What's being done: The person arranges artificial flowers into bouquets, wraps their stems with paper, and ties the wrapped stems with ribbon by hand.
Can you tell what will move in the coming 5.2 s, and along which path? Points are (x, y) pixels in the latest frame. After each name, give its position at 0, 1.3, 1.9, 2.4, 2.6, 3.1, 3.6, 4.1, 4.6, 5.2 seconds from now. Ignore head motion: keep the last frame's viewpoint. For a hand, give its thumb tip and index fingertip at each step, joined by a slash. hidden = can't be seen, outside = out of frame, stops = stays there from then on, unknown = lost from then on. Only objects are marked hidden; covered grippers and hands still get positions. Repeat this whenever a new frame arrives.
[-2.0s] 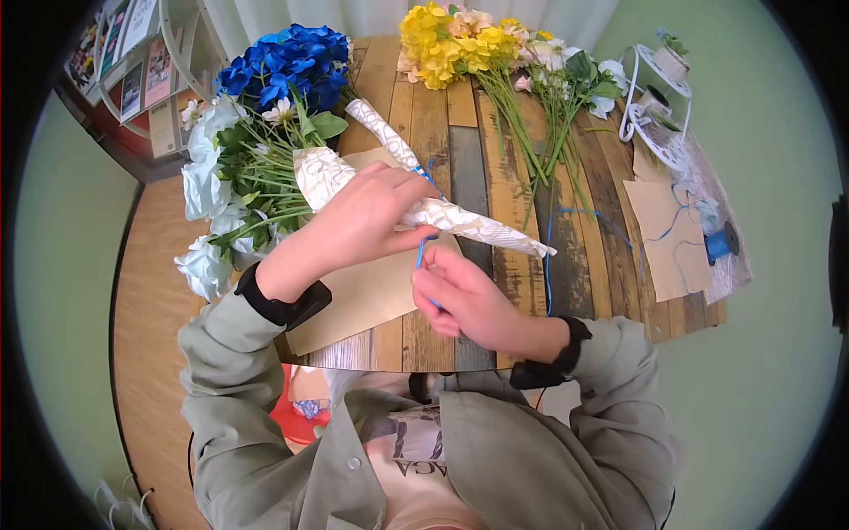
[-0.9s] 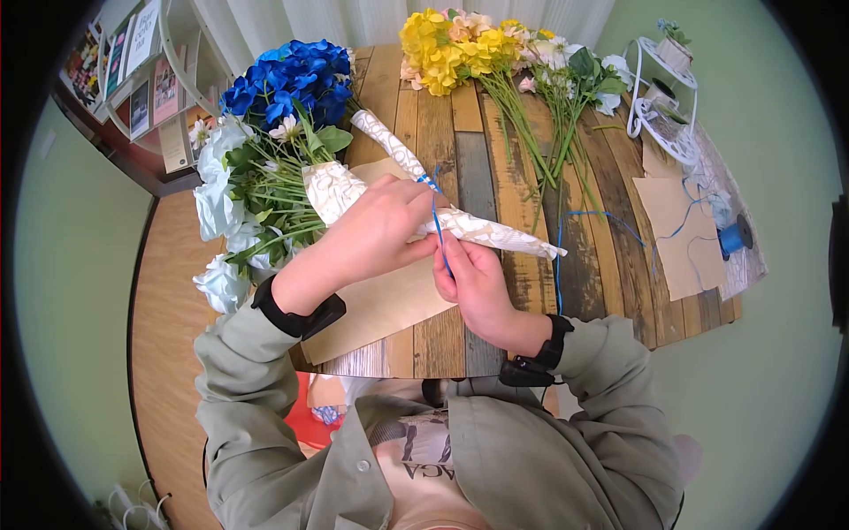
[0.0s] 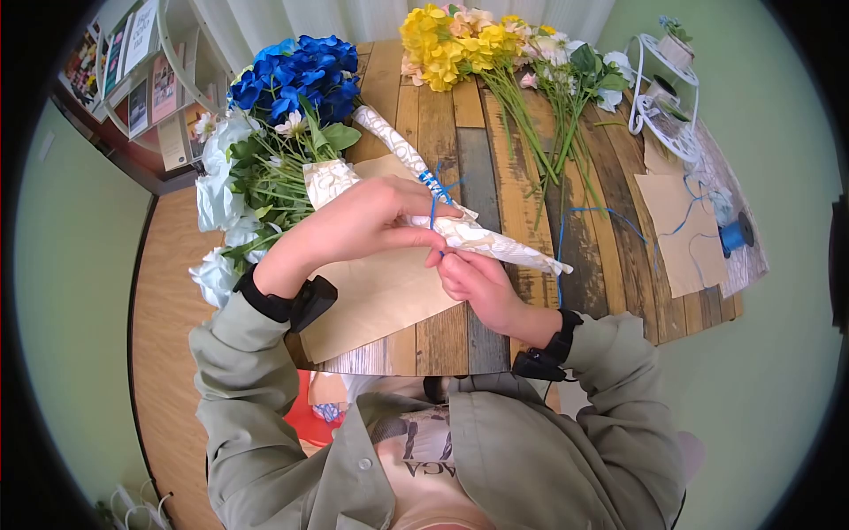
wrapped bouquet of dark blue hydrangeas and pale roses: (318, 178) (318, 175) (319, 189) (323, 187) (323, 171) (328, 172) (332, 187) (341, 203) (352, 203) (356, 201)
blue ribbon piece: (434, 219) (446, 231) (447, 259) (454, 261) (466, 230) (470, 230) (457, 269) (454, 291) (464, 285) (467, 288)
left hand: (436, 247)/(457, 215) (436, 245)/(450, 216) (434, 272)/(447, 246) (432, 275)/(446, 249) (443, 243)/(454, 215) (445, 244)/(456, 218) (438, 279)/(448, 260) (442, 286)/(445, 277) (456, 279)/(458, 276) (445, 287)/(452, 270)
right hand: (450, 250)/(434, 270) (463, 271)/(461, 287) (480, 220)/(477, 234) (496, 227)/(495, 242) (493, 315)/(485, 293) (483, 284)/(478, 272) (470, 246)/(469, 255) (468, 280)/(481, 280) (468, 204)/(461, 222) (467, 270)/(454, 272)

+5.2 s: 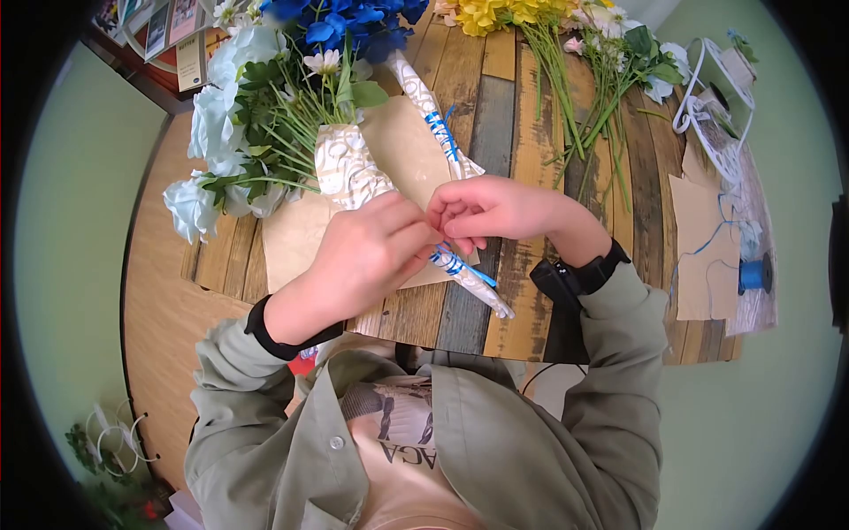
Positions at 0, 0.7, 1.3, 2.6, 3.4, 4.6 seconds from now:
blue ribbon piece: (446, 258) (444, 256) (437, 260) (452, 258) (432, 233) (463, 261)
left hand: (421, 252)/(431, 235) (412, 299)/(420, 286) (416, 296)/(412, 291) (443, 253)/(435, 234) (431, 243)/(422, 238) (434, 275)/(445, 270)
right hand: (450, 237)/(437, 235) (453, 216)/(467, 217) (440, 243)/(461, 242) (438, 203)/(474, 217) (449, 297)/(458, 284) (456, 246)/(447, 241)

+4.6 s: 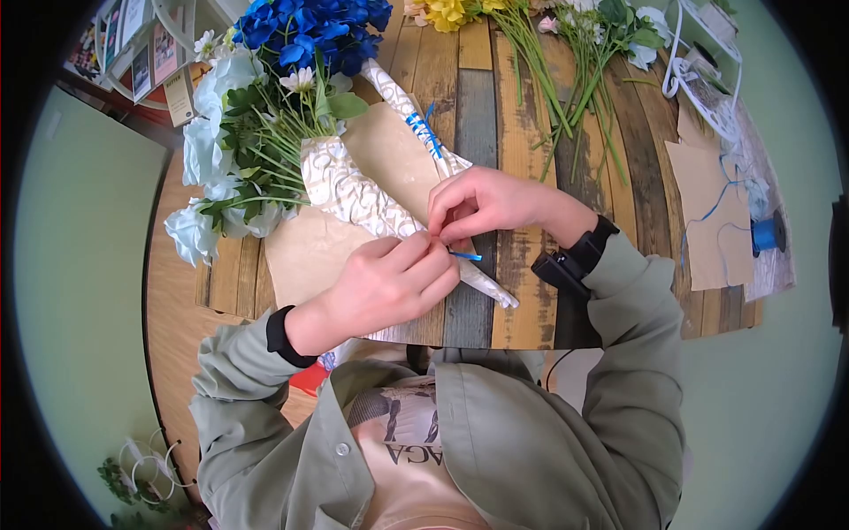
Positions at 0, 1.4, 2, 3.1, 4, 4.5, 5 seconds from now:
wrapped bouquet of dark blue hydrangeas and pale roses: (321, 151) (321, 151) (295, 155) outside (346, 11) (330, 13) (329, 4)
blue ribbon piece: (454, 253) (433, 229) (377, 246) hidden (370, 68) (367, 72) (363, 77)
wrapped bouquet of green and light blue flowers: (375, 73) (375, 73) (375, 73) (375, 73) (375, 73) (331, 44) (301, 46)
left hand: (426, 270)/(435, 264) (418, 263)/(409, 256) (360, 256)/(353, 248) (317, 148)/(320, 157) (325, 147)/(328, 155) (337, 157)/(340, 149) (339, 155)/(340, 149)
right hand: (446, 239)/(437, 236) (457, 219)/(464, 209) (416, 254)/(424, 216) outside/(542, 5) (395, 71)/(430, 76) (376, 76)/(394, 66) (532, 80)/(555, 82)

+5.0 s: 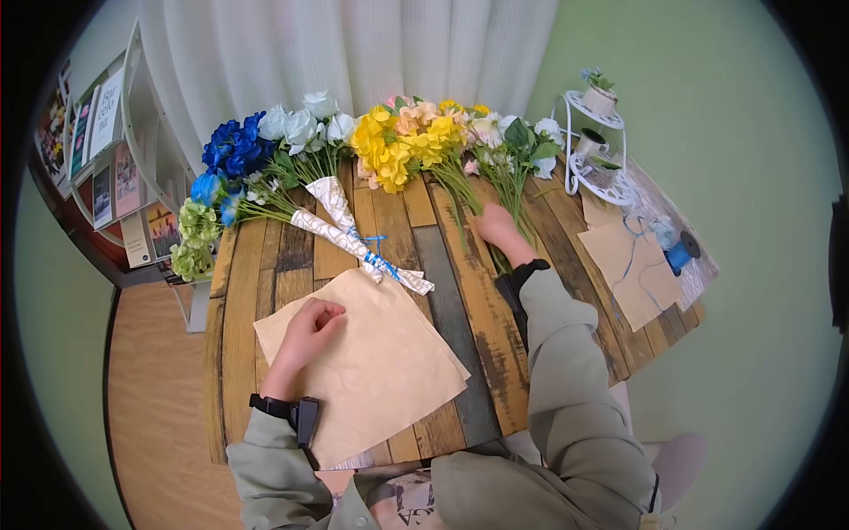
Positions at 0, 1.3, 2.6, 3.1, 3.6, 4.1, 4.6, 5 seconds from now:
bunch of yellow and peach flowers: (431, 156) (386, 65) (230, 182) (284, 113) (287, 126) (278, 142) (267, 148) (248, 147)
yellow hydrangea stem: hidden hidden hidden hidden hidden hidden (322, 101) (473, 77)
pink rose stem: hidden hidden hidden hidden (123, 65) (98, 89) (75, 132) (104, 110)
left hand: (340, 320)/(338, 314) (392, 184)/(391, 166) (346, 167)/(332, 174) (388, 182)/(387, 176) (389, 188)/(389, 175) (394, 205)/(400, 178) (417, 218)/(417, 182) (406, 206)/(406, 209)
right hand: (469, 224)/(485, 219) (470, 195)/(466, 205) (424, 239)/(423, 228) (393, 249)/(400, 238) (387, 258)/(391, 250) (404, 244)/(402, 227) (430, 222)/(431, 222) (514, 174)/(507, 182)

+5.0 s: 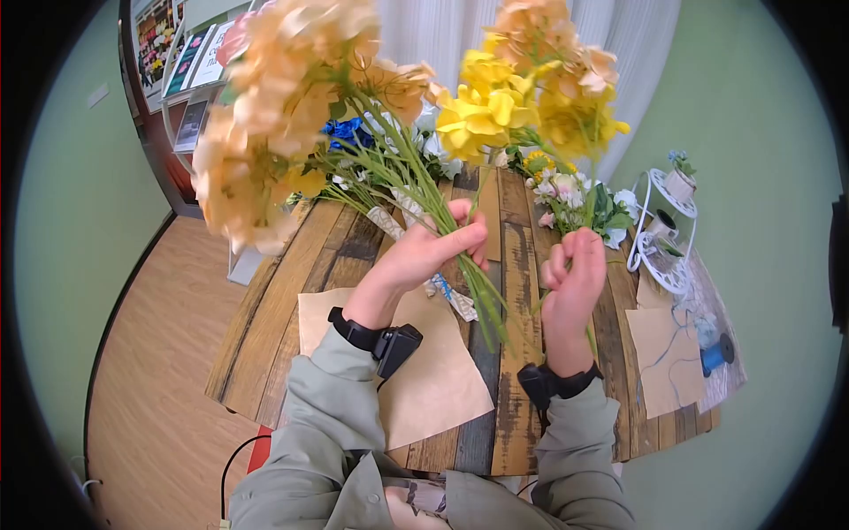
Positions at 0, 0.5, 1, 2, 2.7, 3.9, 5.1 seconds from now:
bunch of yellow and peach flowers: (352, 132) (378, 126) (362, 128) (383, 154) (531, 142) (396, 124) (428, 216)
yellow hydrangea stem: (570, 132) (626, 183) (475, 133) (529, 25) hidden hidden hidden
pink rose stem: (239, 46) (261, 22) (227, 33) (223, 45) outside outside (697, 153)
left hand: (484, 230)/(483, 233) (480, 225)/(484, 231) (480, 228)/(493, 222) (489, 232)/(486, 230) (529, 215)/(519, 219) (474, 166)/(475, 161) (374, 217)/(386, 209)
right hand: (585, 231)/(576, 236) (535, 245)/(540, 247) (462, 277)/(479, 257) (464, 272)/(481, 238) (491, 277)/(494, 279) (455, 249)/(464, 241) (582, 71)/(545, 54)

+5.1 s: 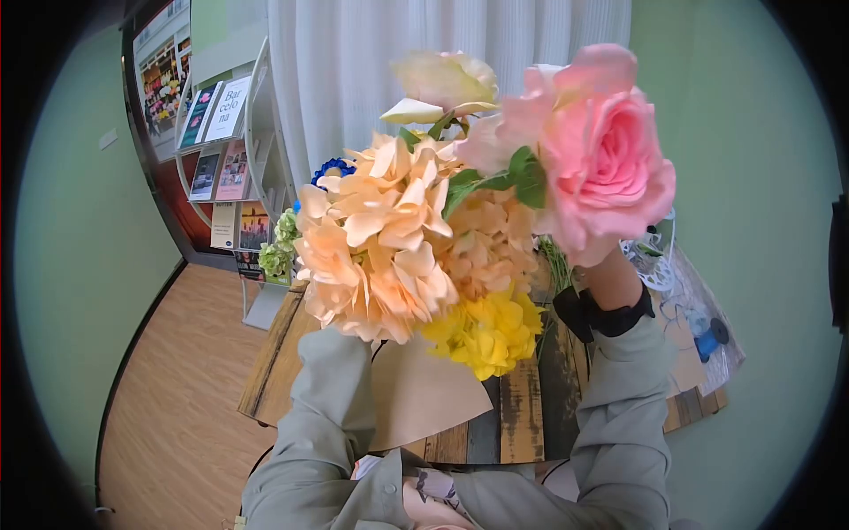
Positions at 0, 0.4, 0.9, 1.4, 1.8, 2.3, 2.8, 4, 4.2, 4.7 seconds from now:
bunch of yellow and peach flowers: (424, 245) (396, 266) (427, 230) (376, 147) (416, 150) (423, 163) (377, 194) (325, 171) (327, 191) (361, 190)
pink rose stem: (590, 166) (611, 101) (553, 70) (613, 107) (597, 147) (485, 179) (529, 154) (526, 174) (492, 169) (440, 185)
left hand: (384, 248)/(392, 243) (357, 263)/(368, 257) (397, 224)/(408, 222) (413, 200)/(428, 203) (420, 226)/(445, 238) (440, 235)/(454, 235) (443, 245)/(450, 247) (371, 220)/(382, 244) (380, 216)/(394, 239) (417, 217)/(432, 224)
right hand: (500, 135)/(481, 125) (579, 105)/(563, 117) (554, 68)/(548, 73) (608, 107)/(600, 106) (586, 142)/(578, 140) (499, 213)/(500, 203) (478, 233)/(476, 236) (506, 228)/(498, 217) (471, 235)/(463, 221) (421, 269)/(435, 240)

